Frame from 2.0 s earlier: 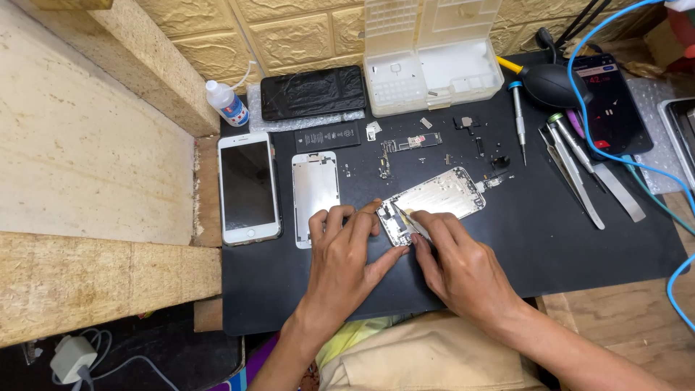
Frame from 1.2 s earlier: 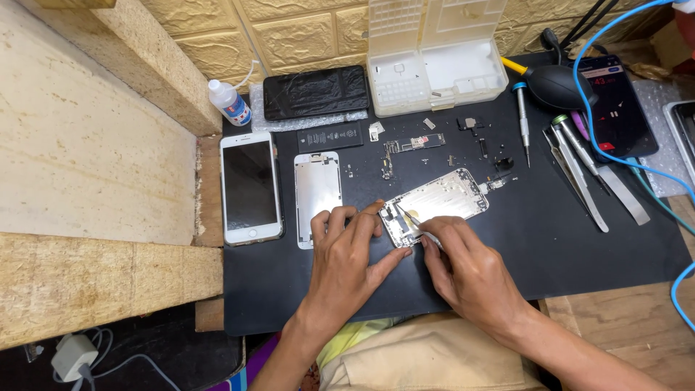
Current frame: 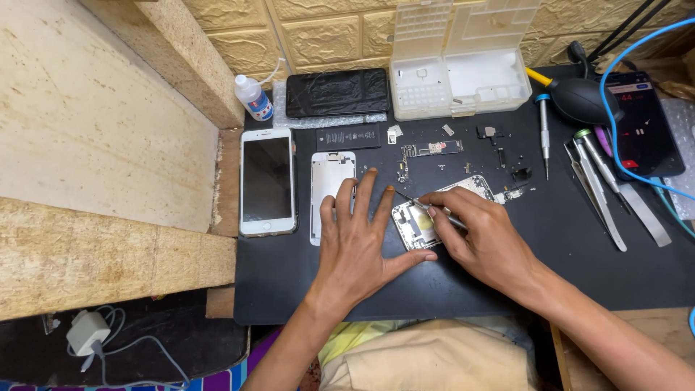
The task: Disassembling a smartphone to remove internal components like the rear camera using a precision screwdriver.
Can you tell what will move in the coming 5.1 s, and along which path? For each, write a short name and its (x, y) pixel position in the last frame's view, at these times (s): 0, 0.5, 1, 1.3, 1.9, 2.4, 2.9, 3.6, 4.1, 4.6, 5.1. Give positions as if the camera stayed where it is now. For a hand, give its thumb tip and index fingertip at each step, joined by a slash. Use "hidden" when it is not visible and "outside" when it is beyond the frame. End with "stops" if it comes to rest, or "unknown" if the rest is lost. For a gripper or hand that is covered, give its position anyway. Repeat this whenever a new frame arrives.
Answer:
red-capped precision screwdriver: (441, 212) (461, 197) (443, 215) (443, 207) (444, 204) (440, 210) (431, 201) (434, 198) (437, 196) (481, 180) (476, 166)
left hand: (436, 260)/(390, 196) (438, 263)/(392, 195) (437, 268)/(406, 212) (435, 264)/(407, 209) (435, 263)/(408, 211) (435, 262)/(410, 212) (430, 256)/(403, 201) (428, 252)/(404, 208) (421, 253)/(393, 218) (421, 250)/(395, 219) (415, 248)/(388, 222)
right hand: (431, 207)/(420, 201) (458, 199)/(442, 187) (440, 213)/(426, 204) (436, 210)/(424, 203) (435, 210)/(422, 197) (433, 210)/(423, 202) (428, 206)/(427, 200) (432, 203)/(430, 200) (431, 202)/(428, 197) (474, 195)/(464, 189) (453, 190)/(442, 185)

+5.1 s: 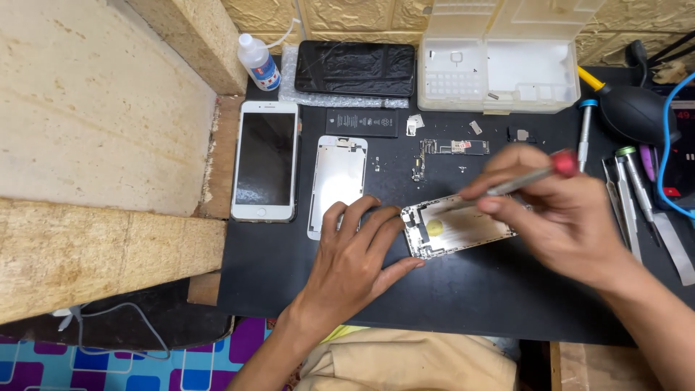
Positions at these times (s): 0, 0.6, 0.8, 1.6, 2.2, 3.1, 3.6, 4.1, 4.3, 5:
red-capped precision screwdriver: (515, 184) (445, 180) (442, 179) (432, 188) (431, 177) (434, 182) (452, 171) (443, 177) (440, 179) (434, 182)
left hand: (424, 260)/(398, 228) (418, 251)/(401, 216) (419, 249)/(402, 214) (417, 248)/(401, 213) (418, 252)/(403, 216) (418, 251)/(402, 218) (424, 255)/(404, 222) (413, 225)/(405, 198) (413, 228)/(404, 202) (411, 230)/(399, 208)
right hand: (482, 208)/(469, 199) (425, 196)/(465, 156) (424, 197)/(458, 160) (419, 201)/(447, 164) (423, 191)/(441, 151) (417, 201)/(449, 157) (432, 192)/(473, 138) (425, 198)/(460, 146) (423, 199)/(454, 151) (426, 196)/(447, 145)

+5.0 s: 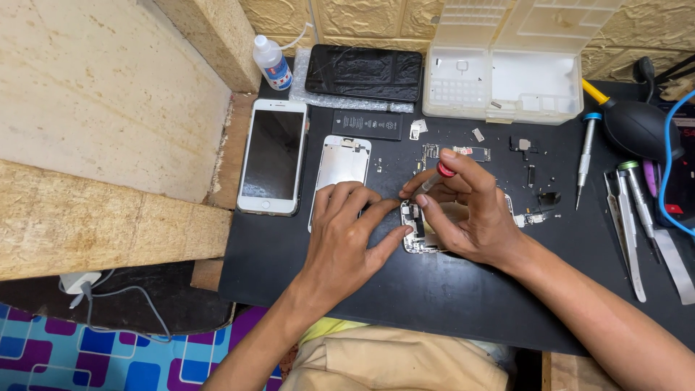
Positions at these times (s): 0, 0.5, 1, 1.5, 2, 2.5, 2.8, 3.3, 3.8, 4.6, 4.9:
silver phone rear housing: (457, 223) (457, 223) (460, 224) (460, 224) (459, 224) (458, 223) (458, 223) (457, 224) (442, 226) stops
red-capped precision screwdriver: (430, 182) (427, 185) (443, 171) (430, 187) (424, 195) (422, 192) (420, 195) (428, 190) (434, 192) (428, 193) (431, 187)
left hand: (406, 229)/(396, 207) (406, 229)/(396, 207) (404, 222)/(399, 204) (381, 216)/(395, 209) (381, 217)/(394, 210) (382, 218)/(395, 211) (384, 218)/(395, 210) (379, 209)/(388, 196) (374, 209)/(383, 196) (371, 204)/(376, 188) (378, 205)/(385, 195)
right hand: (423, 196)/(443, 147) (419, 200)/(438, 150) (427, 193)/(466, 128) (417, 204)/(441, 147) (413, 207)/(428, 161) (416, 205)/(422, 163) (409, 215)/(423, 169) (425, 204)/(441, 152) (457, 197)/(456, 159) (411, 210)/(442, 170) (417, 209)/(446, 161)

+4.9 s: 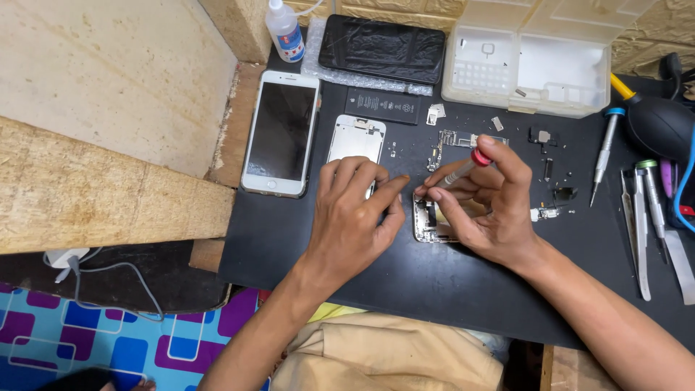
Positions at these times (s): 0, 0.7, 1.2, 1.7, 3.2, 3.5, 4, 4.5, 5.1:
red-capped precision screwdriver: (456, 174) (476, 162) (444, 199) (442, 209) (446, 206) (447, 209) (446, 202) (418, 209) (445, 185)
small black rear camera module: hidden hidden hidden hidden (421, 192) (421, 194) (417, 191) (403, 190) (404, 189)
left hand: (396, 190)/(404, 180) (410, 199)/(419, 191) (399, 201)/(410, 195) (399, 201)/(409, 195) (402, 202)/(411, 194) (398, 199)/(405, 193) (385, 189)/(394, 183) (384, 192)/(390, 185) (394, 190)/(394, 183)
right hand: (436, 196)/(478, 147) (453, 183)/(505, 124) (430, 209)/(425, 200) (434, 212)/(429, 210) (433, 205)/(429, 200) (435, 209)/(428, 203) (430, 196)/(426, 192) (413, 203)/(410, 200) (438, 188)/(426, 176)

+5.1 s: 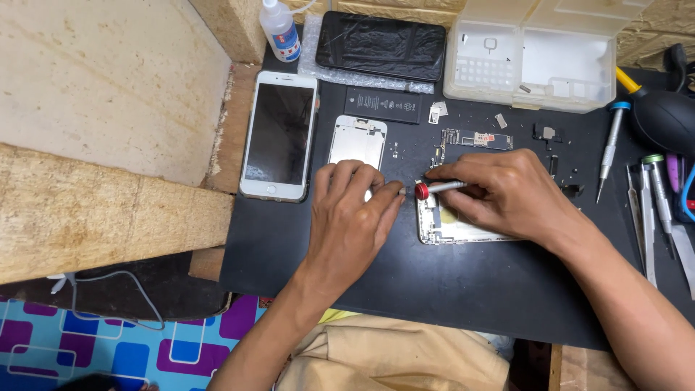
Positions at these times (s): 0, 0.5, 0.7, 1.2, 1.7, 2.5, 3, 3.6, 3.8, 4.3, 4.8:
red-capped precision screwdriver: (450, 186) (444, 190) (443, 190) (444, 187) (458, 171) (452, 170) (449, 172) (438, 171) stops
left hand: (398, 192)/(398, 185) (396, 184)/(397, 182) (394, 184)/(398, 178) (397, 189)/(399, 182) (399, 193)/(400, 188) (398, 189)/(400, 187) (397, 202)/(398, 202) (399, 201)/(395, 188) (400, 202)/(394, 189) (401, 200)/(396, 191) (398, 201)/(395, 195)
right hand: (442, 189)/(429, 176) (441, 193)/(425, 184) (439, 195)/(423, 186) (439, 193)/(425, 186) (451, 178)/(439, 172) (445, 179)/(434, 174) (441, 179)/(431, 174) (432, 181)/(426, 174) stops

